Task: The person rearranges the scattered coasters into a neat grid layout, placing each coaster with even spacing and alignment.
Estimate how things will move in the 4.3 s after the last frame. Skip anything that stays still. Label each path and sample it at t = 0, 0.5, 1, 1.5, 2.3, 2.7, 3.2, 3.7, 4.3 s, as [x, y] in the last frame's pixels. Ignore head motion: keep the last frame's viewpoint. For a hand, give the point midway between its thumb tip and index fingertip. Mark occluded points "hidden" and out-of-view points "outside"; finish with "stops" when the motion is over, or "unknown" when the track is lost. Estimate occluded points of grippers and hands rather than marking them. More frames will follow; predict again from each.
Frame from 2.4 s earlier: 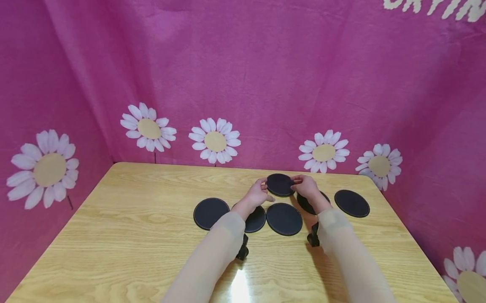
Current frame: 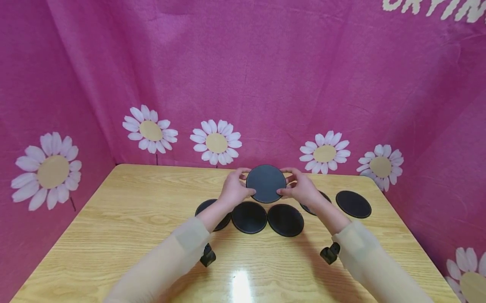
round black coaster: [266, 183] [257, 187] [248, 195] [238, 210] [222, 236] [217, 244] [213, 251] stops
left hand: [256, 179] [248, 181] [237, 189] [227, 204] [213, 227] [209, 233] [204, 239] [202, 242] [202, 242]
right hand: [280, 180] [272, 184] [263, 192] [254, 205] [242, 229] [236, 236] [231, 242] [228, 245] [228, 246]

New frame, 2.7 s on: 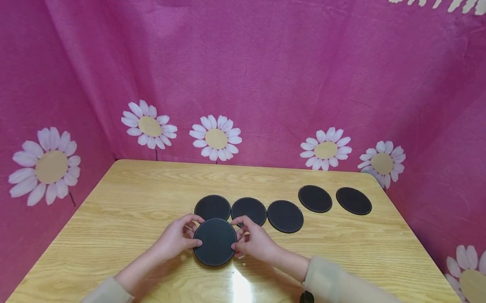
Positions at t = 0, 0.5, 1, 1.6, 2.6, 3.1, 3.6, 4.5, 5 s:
round black coaster: [215, 242] [210, 249] [209, 250] [209, 251] [207, 249] [208, 249] [200, 245] stops
left hand: [208, 230] [204, 235] [201, 238] [201, 239] [201, 237] [200, 237] [205, 228] [235, 203] [254, 190]
right hand: [235, 233] [230, 239] [228, 242] [227, 242] [226, 240] [227, 240] [238, 232] [276, 202] [292, 189]

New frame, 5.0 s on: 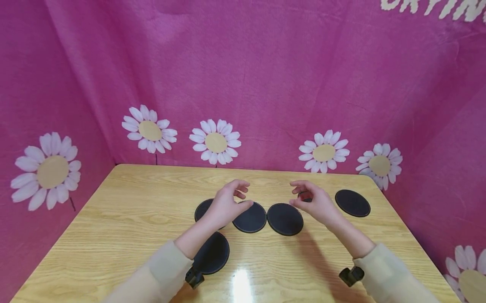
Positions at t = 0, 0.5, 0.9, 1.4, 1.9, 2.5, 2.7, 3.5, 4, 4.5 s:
round black coaster: [311, 199] [311, 199] [311, 199] [311, 199] [311, 199] [307, 201] [305, 200] [304, 197] [301, 191] [299, 187]
left hand: [254, 192] [267, 181] [275, 177] [284, 181] [289, 186] [294, 194] [293, 194] [294, 194] [290, 186] [289, 182]
right hand: [292, 191] [308, 183] [316, 180] [321, 184] [323, 189] [318, 189] [317, 189] [315, 187] [314, 184] [311, 180]

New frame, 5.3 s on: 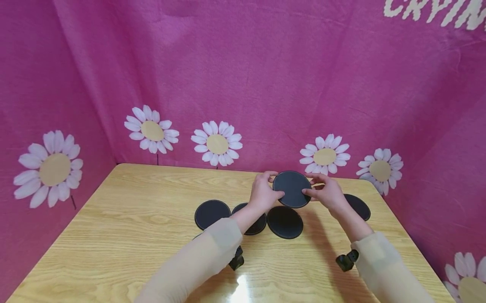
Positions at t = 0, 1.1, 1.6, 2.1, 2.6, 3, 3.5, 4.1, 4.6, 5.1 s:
round black coaster: [292, 189] [281, 189] [272, 198] [263, 213] [257, 228] [254, 240] [252, 250] [250, 255] stops
left hand: [283, 182] [270, 181] [262, 190] [253, 203] [248, 218] [245, 230] [243, 240] [242, 242] [241, 243] [241, 246]
right hand: [305, 181] [294, 182] [286, 192] [277, 205] [272, 218] [268, 229] [265, 239] [264, 243] stops

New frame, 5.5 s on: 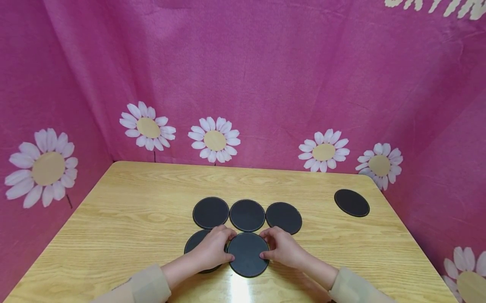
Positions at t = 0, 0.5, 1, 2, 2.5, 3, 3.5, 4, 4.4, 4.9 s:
round black coaster: [248, 254] [249, 254] [248, 255] [240, 241] stops
left hand: [239, 244] [239, 244] [239, 242] [251, 222] [263, 206] [277, 193] [292, 191] [305, 190] [308, 195] [311, 204]
right hand: [262, 242] [262, 242] [262, 241] [280, 213] [306, 193] [327, 179] [343, 179] [357, 181] [359, 190] [356, 196]

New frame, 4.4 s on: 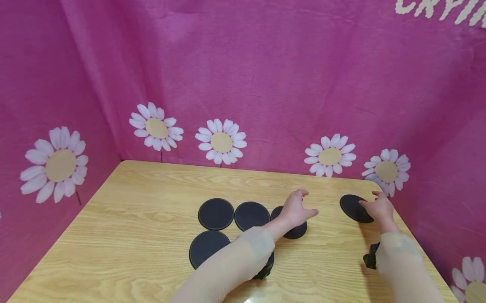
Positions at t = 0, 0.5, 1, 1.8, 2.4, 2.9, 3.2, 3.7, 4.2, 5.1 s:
round black coaster: [357, 209] [356, 209] [352, 211] [337, 217] [335, 219] [332, 211] [327, 206] [319, 202] [316, 200] [313, 213]
left hand: [314, 199] [316, 208] [319, 211] [325, 219] [327, 221] [323, 211] [318, 203] [308, 196] [304, 192] [304, 201]
right hand: [365, 195] [362, 201] [355, 203] [340, 209] [339, 211] [338, 204] [333, 198] [328, 194] [327, 192] [328, 203]

